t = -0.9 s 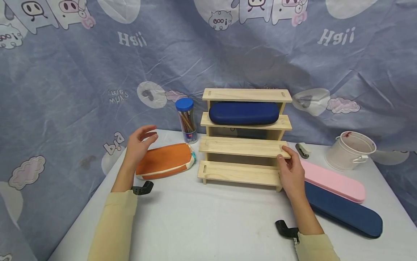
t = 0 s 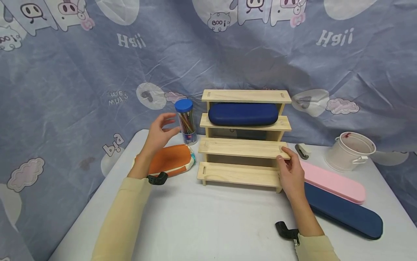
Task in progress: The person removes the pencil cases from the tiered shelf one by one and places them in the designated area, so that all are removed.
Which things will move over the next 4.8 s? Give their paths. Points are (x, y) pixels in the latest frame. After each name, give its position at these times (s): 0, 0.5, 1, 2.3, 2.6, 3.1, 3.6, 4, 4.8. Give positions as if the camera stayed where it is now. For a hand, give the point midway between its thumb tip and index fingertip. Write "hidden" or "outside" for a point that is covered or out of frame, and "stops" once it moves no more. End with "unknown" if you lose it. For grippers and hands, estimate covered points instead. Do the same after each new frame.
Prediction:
navy blue hard-shell pencil case: (244, 114) (244, 114) (244, 114) (244, 114) (244, 115) (241, 116) (236, 118) (231, 120) (218, 125)
left hand: (182, 121) (194, 117) (209, 113) (226, 119) (228, 120) (224, 121) (218, 123) (213, 126) (197, 133)

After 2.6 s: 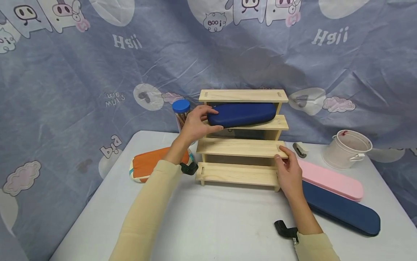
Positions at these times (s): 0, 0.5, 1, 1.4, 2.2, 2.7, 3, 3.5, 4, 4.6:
navy blue hard-shell pencil case: (241, 115) (239, 116) (233, 117) (228, 119) (215, 125) (209, 131) (209, 135) (203, 141) (196, 150) (191, 162)
left hand: (225, 119) (222, 121) (215, 123) (210, 126) (195, 133) (188, 139) (186, 144) (181, 150) (174, 160) (169, 172)

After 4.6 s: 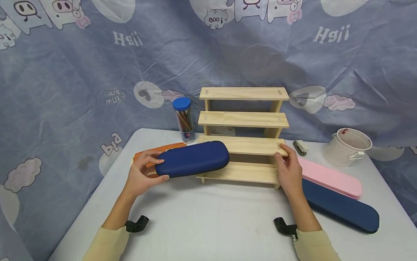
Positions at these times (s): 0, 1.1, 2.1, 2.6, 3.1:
navy blue hard-shell pencil case: (192, 159) (170, 173) (158, 183) (157, 190) (158, 191)
left hand: (169, 169) (146, 187) (136, 196) (136, 200) (139, 205)

